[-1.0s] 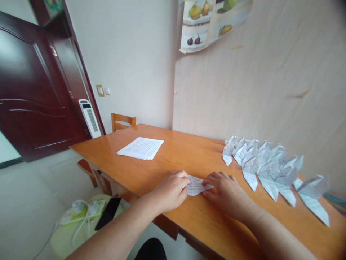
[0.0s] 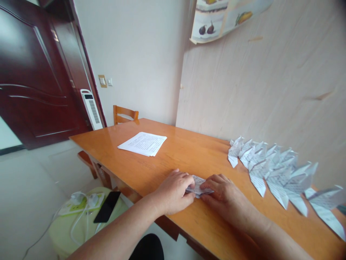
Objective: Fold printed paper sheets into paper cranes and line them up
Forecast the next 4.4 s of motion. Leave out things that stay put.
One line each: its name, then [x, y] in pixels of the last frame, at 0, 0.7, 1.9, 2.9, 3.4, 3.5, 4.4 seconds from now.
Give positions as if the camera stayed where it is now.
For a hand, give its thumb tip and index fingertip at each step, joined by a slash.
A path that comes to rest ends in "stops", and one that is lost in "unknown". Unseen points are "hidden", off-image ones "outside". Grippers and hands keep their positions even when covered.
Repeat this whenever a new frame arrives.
left hand: [192, 194]/[194, 191] [194, 195]/[192, 193] [191, 187]/[190, 192] stops
right hand: [205, 196]/[201, 194] [204, 194]/[200, 197] [201, 186]/[205, 194] [201, 187]/[206, 194] [201, 187]/[206, 193] [201, 187]/[206, 192] [203, 188]/[210, 191]

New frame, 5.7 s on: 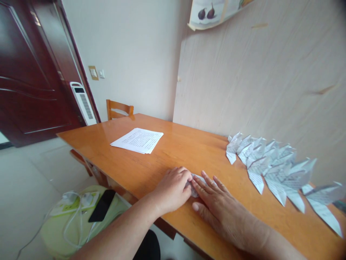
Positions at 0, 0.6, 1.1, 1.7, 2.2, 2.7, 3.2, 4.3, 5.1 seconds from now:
partly folded printed paper: [195, 186] [191, 185] [192, 184] [190, 185] [187, 184] [191, 186] [196, 185] [198, 185] [192, 184]
left hand: [188, 186]/[192, 185] [186, 179]/[188, 181] [187, 185]/[184, 188] [180, 185]/[178, 187] [168, 183]/[173, 181] [194, 204]/[192, 182] [191, 198]/[193, 181] [192, 201]/[192, 177] [182, 183]/[179, 169]
right hand: [195, 207]/[191, 182] [191, 213]/[191, 182] [192, 214]/[191, 182] [192, 214]/[191, 183] [191, 214]/[191, 182] [190, 214]/[191, 181] [209, 184]/[202, 173] [215, 181]/[208, 171] [212, 186]/[206, 181]

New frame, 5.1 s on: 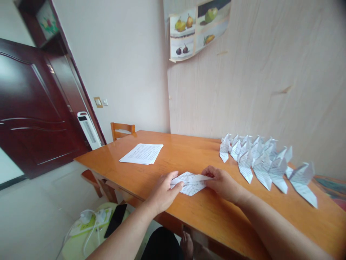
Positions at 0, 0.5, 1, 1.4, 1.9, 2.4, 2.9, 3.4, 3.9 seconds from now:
left hand: [181, 183]/[179, 173] [180, 181]/[181, 181] [183, 180]/[184, 179] [178, 194]/[186, 188] [181, 195]/[184, 195] [182, 193]/[182, 195] [182, 189]/[182, 192] stops
right hand: [207, 182]/[202, 179] [200, 181]/[198, 169] [200, 179]/[198, 181] [201, 193]/[200, 195] [198, 197]/[198, 199] [197, 193]/[198, 200] [197, 188]/[201, 196] stops

